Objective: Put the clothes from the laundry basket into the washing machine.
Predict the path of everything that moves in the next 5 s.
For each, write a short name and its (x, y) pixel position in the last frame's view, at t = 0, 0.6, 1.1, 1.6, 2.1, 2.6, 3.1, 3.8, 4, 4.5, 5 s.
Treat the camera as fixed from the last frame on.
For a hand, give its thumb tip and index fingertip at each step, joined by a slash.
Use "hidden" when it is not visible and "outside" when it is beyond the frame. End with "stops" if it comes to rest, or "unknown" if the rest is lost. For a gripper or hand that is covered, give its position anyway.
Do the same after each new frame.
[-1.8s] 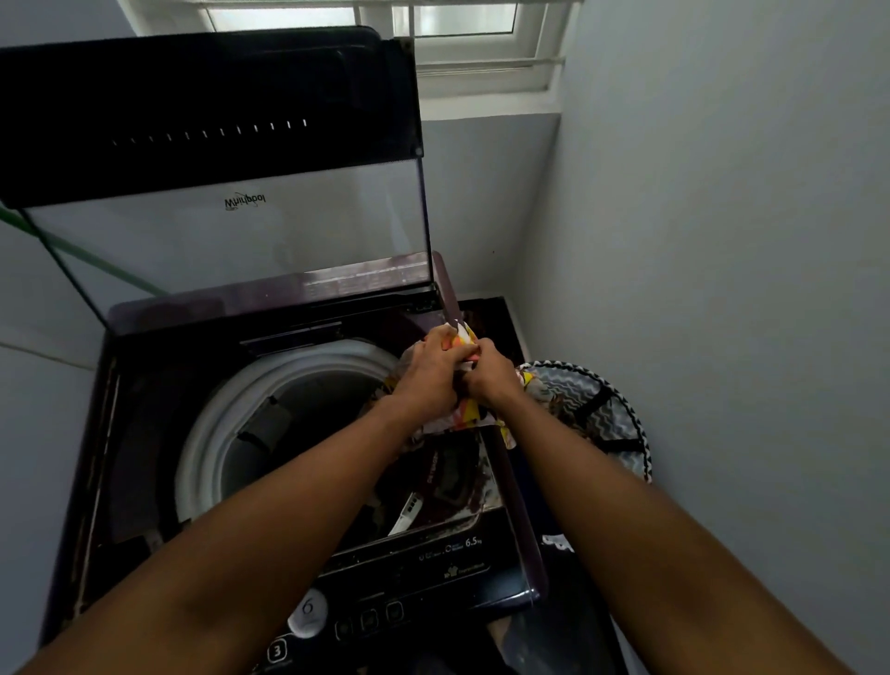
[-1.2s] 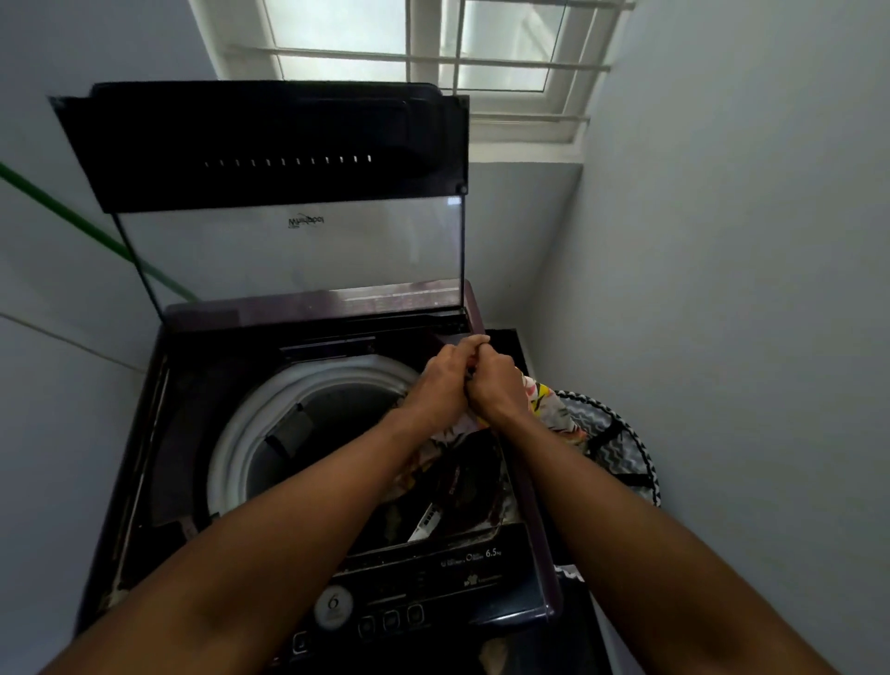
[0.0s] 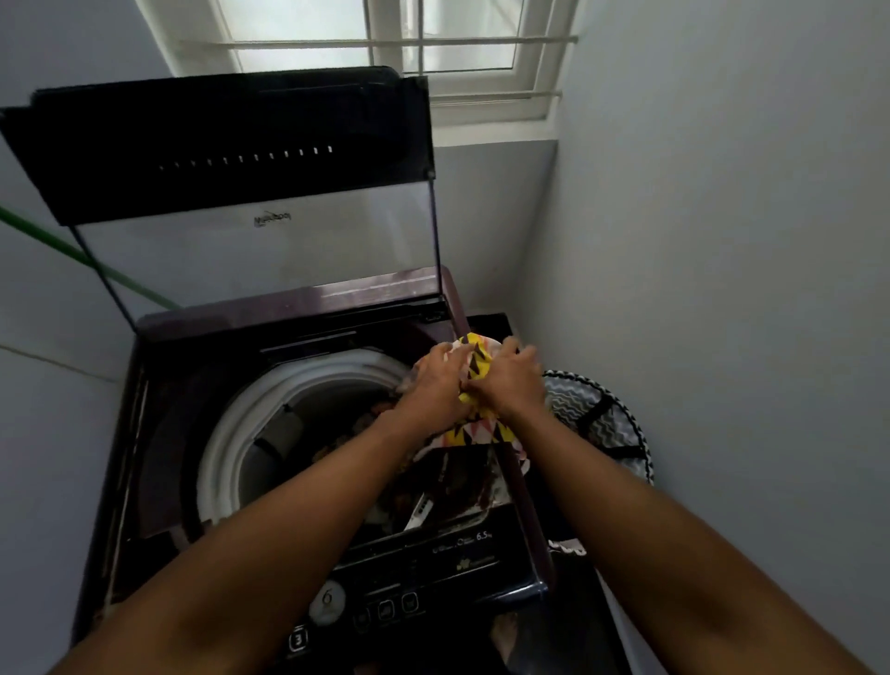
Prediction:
colorful geometric patterned cloth: (473, 418) (461, 427) (460, 419) (449, 381) (446, 417) (447, 416) (413, 418) (367, 490) (378, 494) stops
left hand: (484, 407)/(467, 346) (479, 411)/(482, 351) (451, 391)/(452, 341) (355, 414)/(360, 376) (419, 424)/(410, 376) (461, 390)/(461, 341) (395, 382)/(385, 366) (325, 434)/(335, 402) (355, 414)/(364, 396) (472, 392)/(486, 373) (555, 398)/(555, 394)
right hand: (466, 374)/(508, 352) (468, 385)/(492, 377) (444, 368)/(452, 363) (349, 398)/(356, 386) (411, 402)/(442, 332) (464, 382)/(469, 349) (397, 379)/(394, 365) (332, 428)/(337, 419) (361, 411)/(365, 409) (492, 376)/(498, 376) (582, 434)/(586, 433)

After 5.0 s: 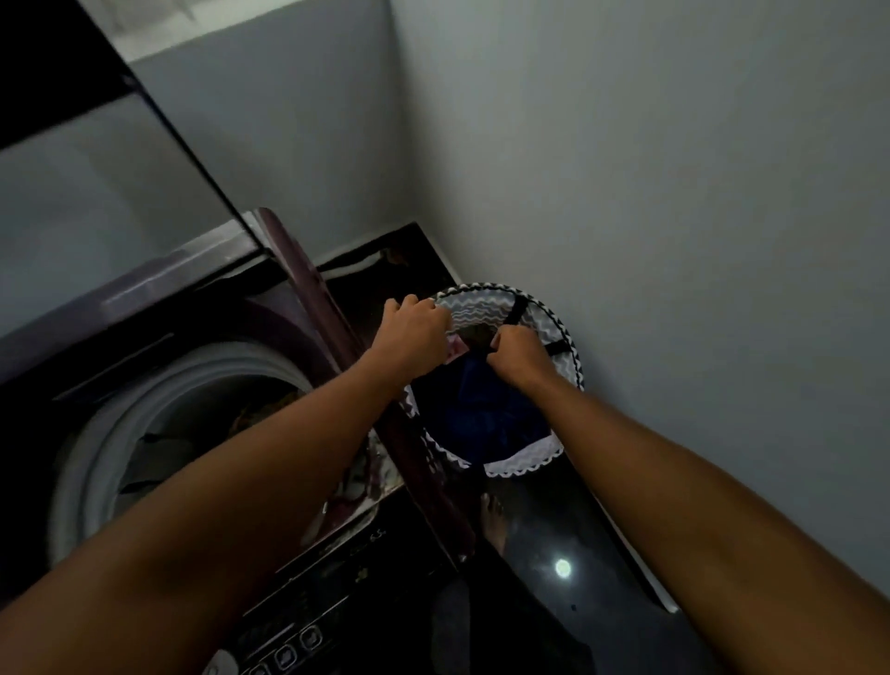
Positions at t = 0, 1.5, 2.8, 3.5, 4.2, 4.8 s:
navy blue cloth: (480, 411) (491, 383) (345, 346) (411, 392) (425, 370) (278, 398)
left hand: (443, 333)/(446, 326) (467, 371)/(459, 325) (191, 512)/(175, 488) (409, 411)/(393, 333) (403, 378)/(385, 314) (163, 366)/(128, 350)
right hand: (492, 357)/(496, 353) (448, 320)/(448, 330) (180, 447)/(184, 406) (446, 426)/(416, 331) (414, 336)/(413, 338) (156, 341)/(156, 357)

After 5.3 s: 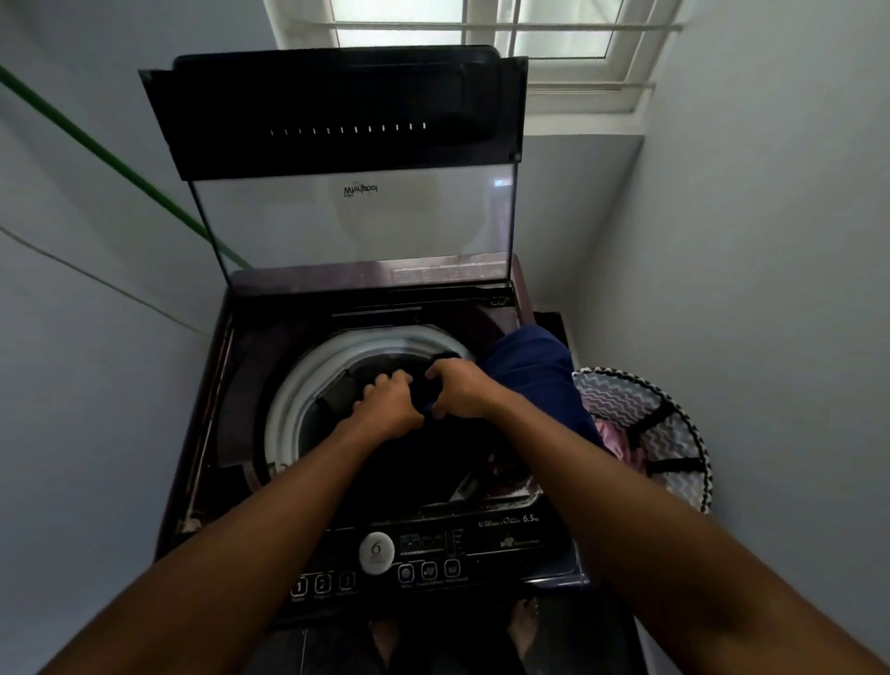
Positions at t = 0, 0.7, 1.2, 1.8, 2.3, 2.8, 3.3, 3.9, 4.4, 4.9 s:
navy blue cloth: (515, 383) (540, 425) (543, 429) (494, 380) (427, 401) (376, 384) stops
pink satin cloth: (615, 443) (615, 443) (615, 443) (615, 443) (615, 443) (615, 443) (615, 443) (615, 443) (658, 439) (731, 423)
left hand: (422, 422)/(408, 380) (548, 430)/(560, 361) (537, 424)/(558, 363) (475, 355)/(471, 341) (369, 381)/(364, 343) (370, 412)/(380, 385) (482, 374)/(493, 350) (616, 405)/(618, 397) (601, 424)/(602, 407) (618, 447)/(624, 401)
right hand: (437, 415)/(432, 378) (551, 426)/(551, 339) (550, 416)/(549, 356) (494, 346)/(479, 328) (380, 380)/(368, 357) (389, 417)/(390, 393) (506, 359)/(506, 353) (625, 433)/(627, 437) (580, 455)/(618, 445) (642, 413)/(643, 412)

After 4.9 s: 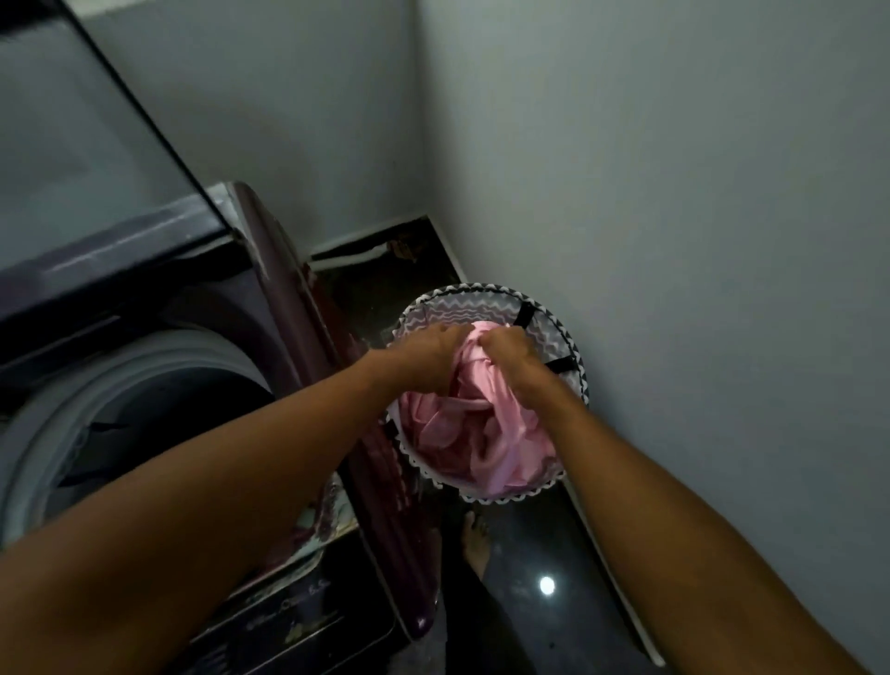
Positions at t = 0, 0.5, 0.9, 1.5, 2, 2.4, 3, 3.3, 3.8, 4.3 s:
pink satin cloth: (480, 415) (331, 439) outside (206, 476) (263, 449) (280, 449) (199, 472) (42, 502) (186, 485) (245, 475)
left hand: (461, 395)/(464, 329) (327, 336)/(306, 267) outside (66, 485)/(74, 428) (299, 542)/(315, 412) (342, 485)/(295, 367) (165, 397)/(128, 316) outside (85, 512)/(59, 460) (254, 436)/(242, 362)
right hand: (481, 340)/(476, 342) (314, 239)/(265, 235) outside (86, 460)/(59, 461) (289, 368)/(313, 297) (276, 354)/(322, 328) (143, 374)/(169, 364) outside (101, 506)/(115, 455) (271, 419)/(276, 304)

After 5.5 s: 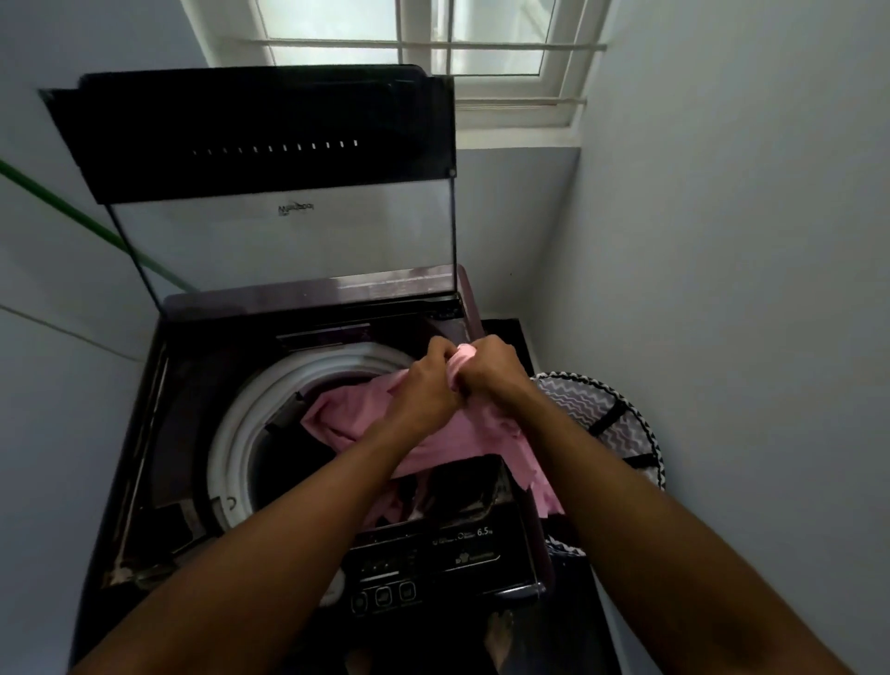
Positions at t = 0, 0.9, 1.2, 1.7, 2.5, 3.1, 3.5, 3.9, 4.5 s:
pink satin cloth: (452, 434) (416, 445) (411, 435) (419, 416) (399, 416) (401, 420) (417, 429) (411, 420) (409, 415)
left hand: (471, 395)/(454, 360) (343, 429)/(343, 387) (442, 445)/(445, 375) (479, 442)/(504, 371) (435, 398)/(451, 367) (310, 404)/(306, 398) (369, 421)/(364, 402) (477, 407)/(463, 351) (493, 430)/(482, 344)
right hand: (451, 387)/(459, 373) (375, 398)/(370, 387) (455, 398)/(495, 348) (485, 395)/(505, 376) (475, 371)/(482, 365) (318, 392)/(337, 383) (385, 411)/(375, 397) (458, 388)/(496, 342) (473, 369)/(498, 361)

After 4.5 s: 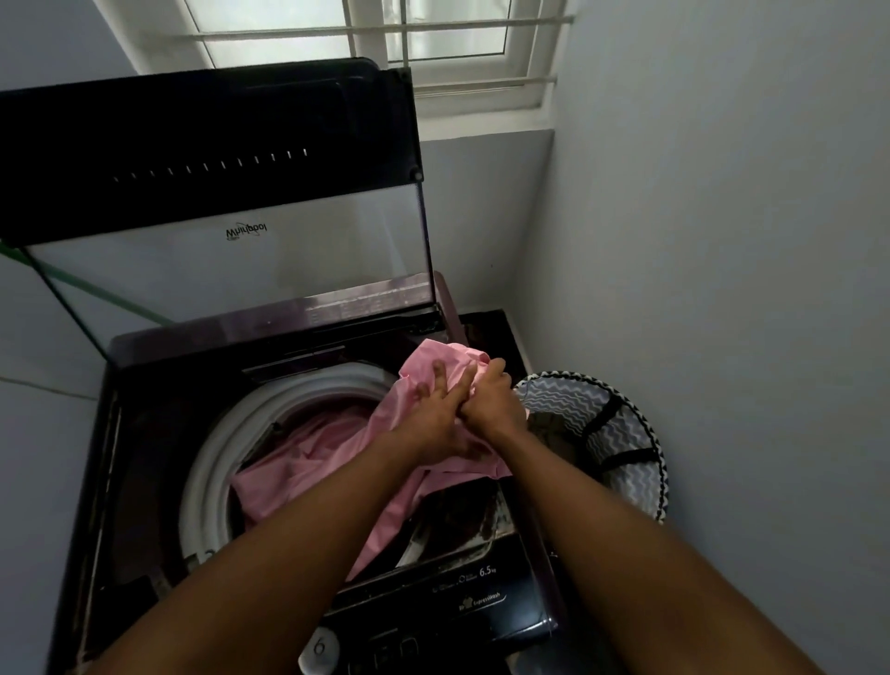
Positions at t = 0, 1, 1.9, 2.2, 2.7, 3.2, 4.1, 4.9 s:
pink satin cloth: (396, 438) (330, 503) (345, 508) (342, 511) (343, 474) stops
brown cloth: (553, 438) (553, 438) (553, 438) (553, 438) (553, 438) (553, 438) (545, 474) (563, 470)
left hand: (487, 454)/(467, 360) (286, 476)/(263, 440) (302, 473)/(305, 467) (317, 447)/(322, 430) (458, 405)/(472, 387) (557, 429)/(558, 425) (540, 468)/(529, 448) (567, 482)/(548, 458)
right hand: (460, 388)/(486, 375) (265, 474)/(276, 457) (302, 492)/(316, 461) (313, 457)/(326, 447) (497, 374)/(490, 370) (606, 441)/(599, 445) (549, 472)/(550, 472) (577, 462)/(582, 467)

